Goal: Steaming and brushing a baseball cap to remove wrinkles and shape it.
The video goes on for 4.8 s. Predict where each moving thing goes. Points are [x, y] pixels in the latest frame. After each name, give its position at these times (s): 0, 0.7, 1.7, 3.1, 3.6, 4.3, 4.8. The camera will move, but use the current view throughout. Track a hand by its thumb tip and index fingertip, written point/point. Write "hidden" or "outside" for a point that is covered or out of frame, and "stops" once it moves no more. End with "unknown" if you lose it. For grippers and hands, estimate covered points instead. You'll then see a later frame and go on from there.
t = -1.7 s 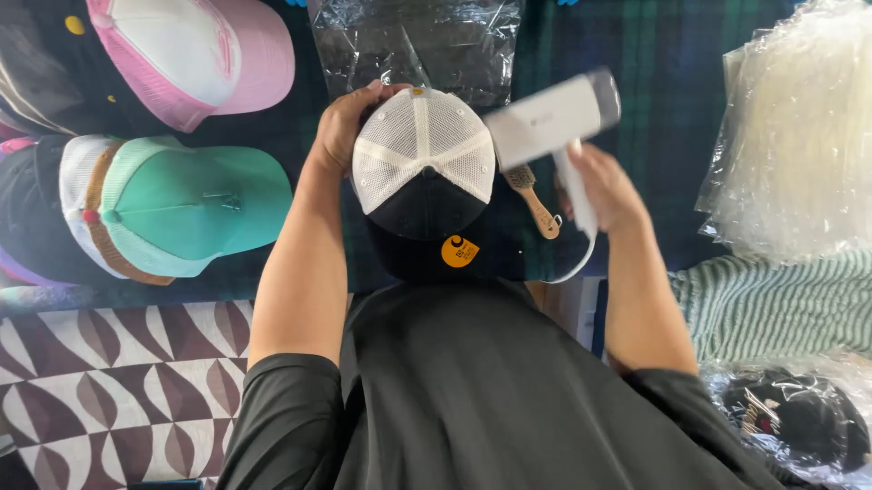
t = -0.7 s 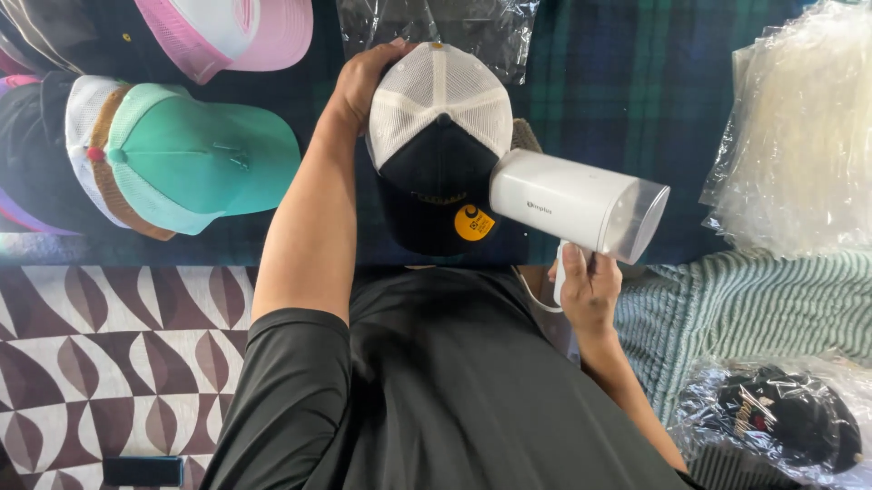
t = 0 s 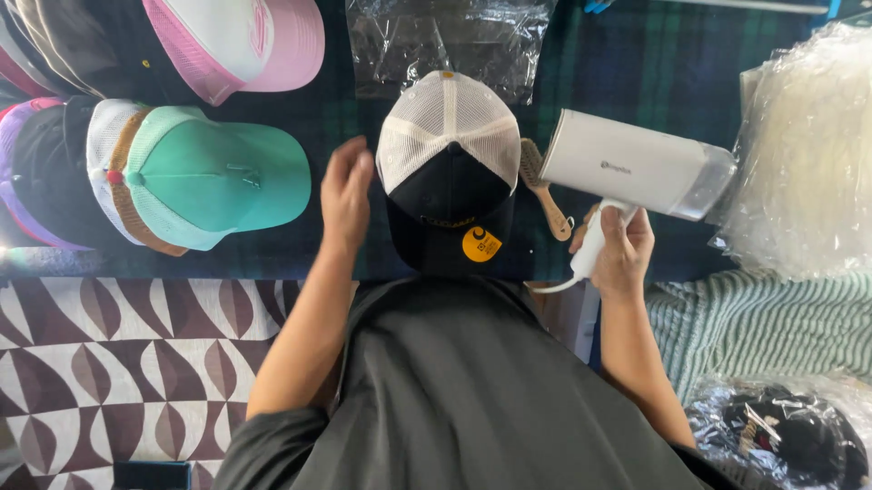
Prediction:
black and white mesh baseball cap: [448, 169] [443, 171] [446, 169] [446, 139] [446, 141] [443, 138] [451, 139]
white handheld garment steamer: [634, 171] [630, 152] [626, 160] [626, 160] [626, 160] [628, 153] [622, 212]
left hand: [365, 156]/[360, 137] [400, 239]/[396, 224] [405, 241]/[399, 227] [371, 97]/[369, 75] [379, 80]/[401, 61] [386, 207]/[387, 194] [397, 192]/[398, 182]
right hand: [614, 202]/[601, 207] [626, 169]/[615, 186] [492, 219]/[492, 209] [521, 94]/[504, 67] [520, 94]/[498, 67] [586, 195]/[602, 199] [575, 266]/[575, 257]

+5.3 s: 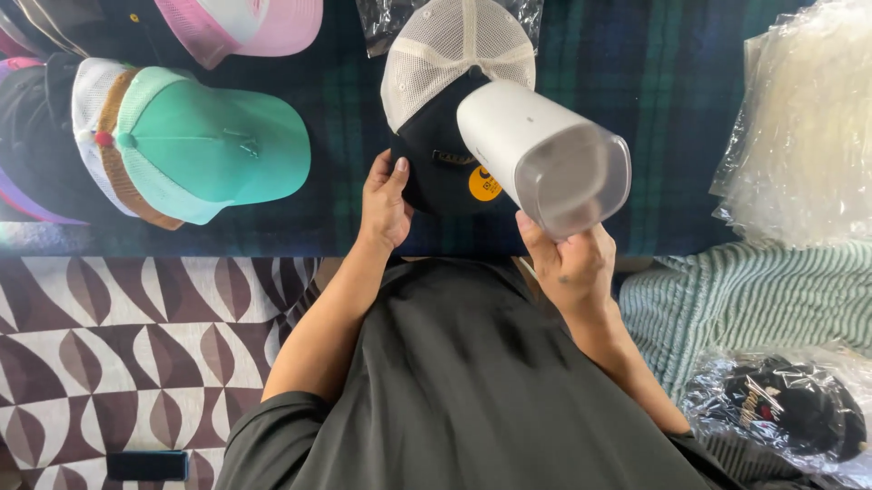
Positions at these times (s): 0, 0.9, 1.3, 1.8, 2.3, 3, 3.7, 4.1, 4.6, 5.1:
white handheld garment steamer: [545, 161] [551, 191] [559, 115] [563, 200] [545, 136] [569, 189] [398, 203] [393, 199] [550, 189] [515, 212]
left hand: [402, 158]/[404, 147] [403, 157]/[404, 146] [403, 158]/[405, 148] [404, 158]/[405, 147] [402, 159]/[403, 149] [399, 160]/[401, 149] [354, 162]/[400, 154] [358, 156]/[403, 155] [397, 156]/[402, 149] [391, 153]/[401, 148]
right hand: [523, 219]/[548, 208] [531, 235]/[560, 218] [529, 176]/[570, 159] [546, 232]/[537, 228] [519, 193]/[558, 173] [557, 236]/[573, 249] [442, 247]/[452, 200] [442, 240]/[453, 197] [573, 213]/[590, 195] [547, 243]/[563, 219]

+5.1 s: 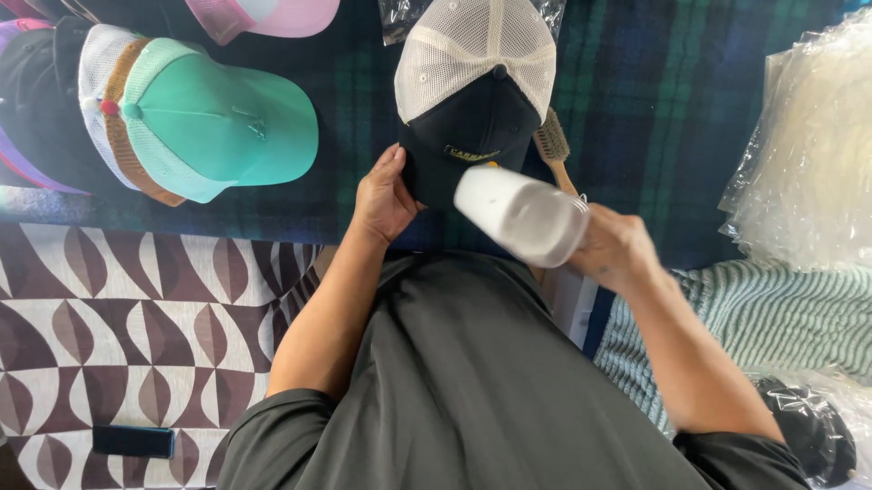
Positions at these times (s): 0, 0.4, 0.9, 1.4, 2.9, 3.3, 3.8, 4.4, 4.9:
white handheld garment steamer: [523, 215] [387, 180] [533, 210] [633, 190] [386, 81] [387, 87] [383, 79] [369, 159] [426, 133]
left hand: [402, 146]/[413, 142] [386, 153]/[407, 148] [403, 149]/[407, 147] [389, 165]/[379, 151] [418, 143]/[390, 109] [415, 149]/[400, 136] [413, 144]/[392, 120] [374, 203]/[350, 154] [428, 187]/[392, 115]
right hand: [553, 249]/[571, 226] [427, 219]/[452, 188] [563, 242]/[580, 218] [594, 245]/[613, 250] outside outside [572, 28]/[531, 11] [487, 4]/outside [478, 7]/outside

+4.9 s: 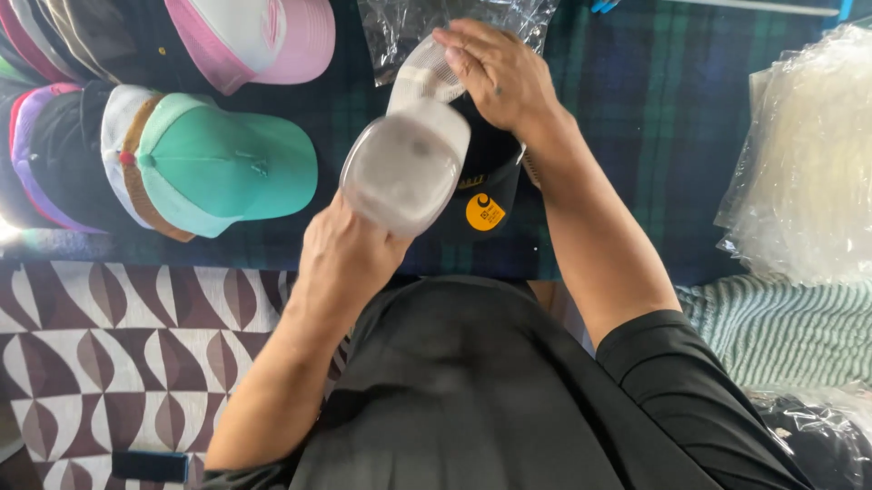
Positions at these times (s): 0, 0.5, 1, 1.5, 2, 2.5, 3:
white handheld garment steamer: [406, 169] [429, 120] [371, 174] [376, 224] [437, 123] [385, 216] [399, 169]
left hand: [411, 218]/[374, 155] [405, 188]/[380, 159] [375, 229]/[335, 176] [394, 239]/[368, 217] [416, 189]/[383, 169] [379, 253]/[353, 205] [394, 222]/[354, 154]

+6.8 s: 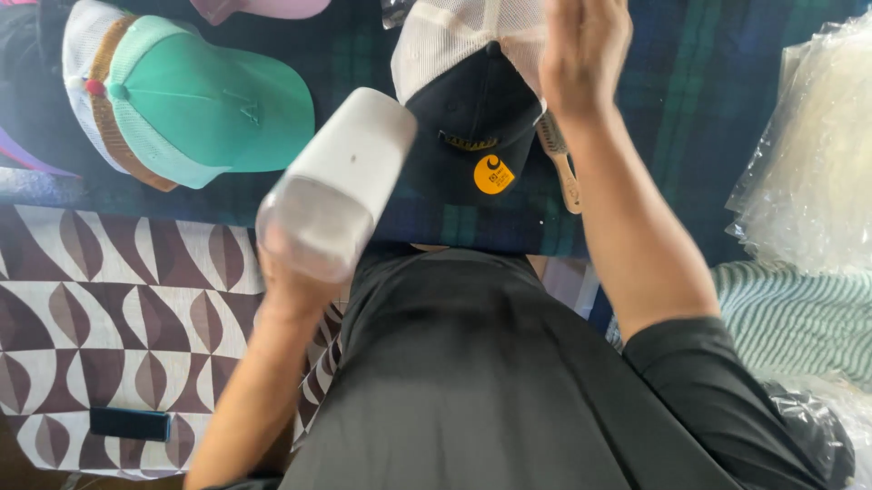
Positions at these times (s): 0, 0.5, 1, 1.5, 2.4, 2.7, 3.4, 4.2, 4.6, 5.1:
white handheld garment steamer: [338, 185] [431, 181] [485, 226] [417, 188] [632, 160] [651, 82] [702, 132] [695, 109] [691, 60] [669, 116]
left hand: [361, 226]/[328, 202] [461, 251]/[468, 217] [386, 167]/[408, 159] [394, 160]/[402, 158] [406, 69]/[384, 16] outside outside [370, 78]/[369, 62] [392, 84]/[375, 53] [390, 123]/[390, 103]
right hand: outside [451, 263]/[466, 190] [513, 275]/[520, 224] [452, 235]/[458, 181] [617, 214]/[655, 163] [637, 139]/[636, 126] [674, 173]/[681, 177] [675, 150]/[691, 140] [674, 122]/[686, 107] [643, 160]/[680, 145]

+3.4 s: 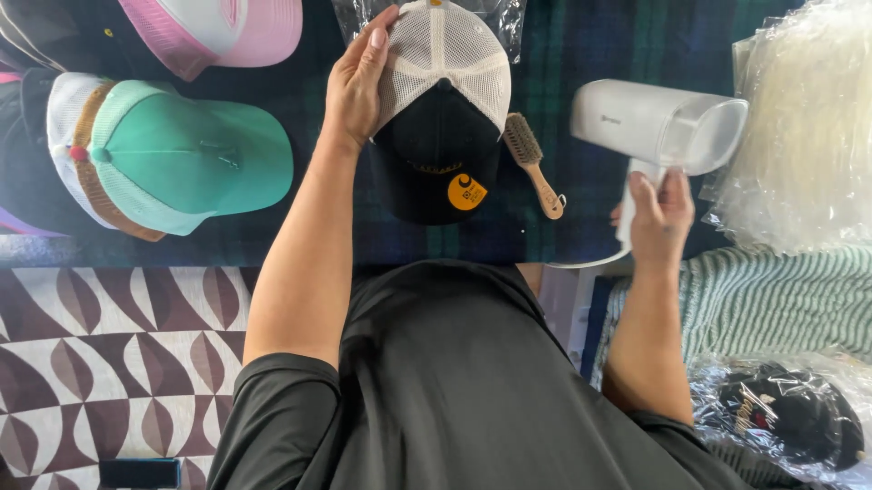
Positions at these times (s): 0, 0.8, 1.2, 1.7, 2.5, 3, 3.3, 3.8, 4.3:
black and white mesh baseball cap: [440, 112] [435, 109] [435, 109] [433, 116] [444, 108] [439, 114] [445, 143] stops
white handheld garment steamer: [657, 133] [648, 112] [635, 69] [629, 119] [616, 120] stops
left hand: [379, 36]/[396, 15] [336, 116]/[335, 100] [357, 120]/[339, 92] [362, 154]/[361, 135] [377, 24]/[403, 13] [355, 56]/[378, 38] [362, 87]/[381, 64] [375, 94]/[384, 60] [369, 100]/[386, 68]
right hand: [636, 174]/[643, 177] [635, 152]/[650, 141] [627, 127]/[638, 112] [611, 162]/[643, 145] [520, 44]/[498, 23] [519, 56]/[490, 51] [534, 94]/[508, 92] [540, 92]/[516, 56] [524, 101]/[499, 67]

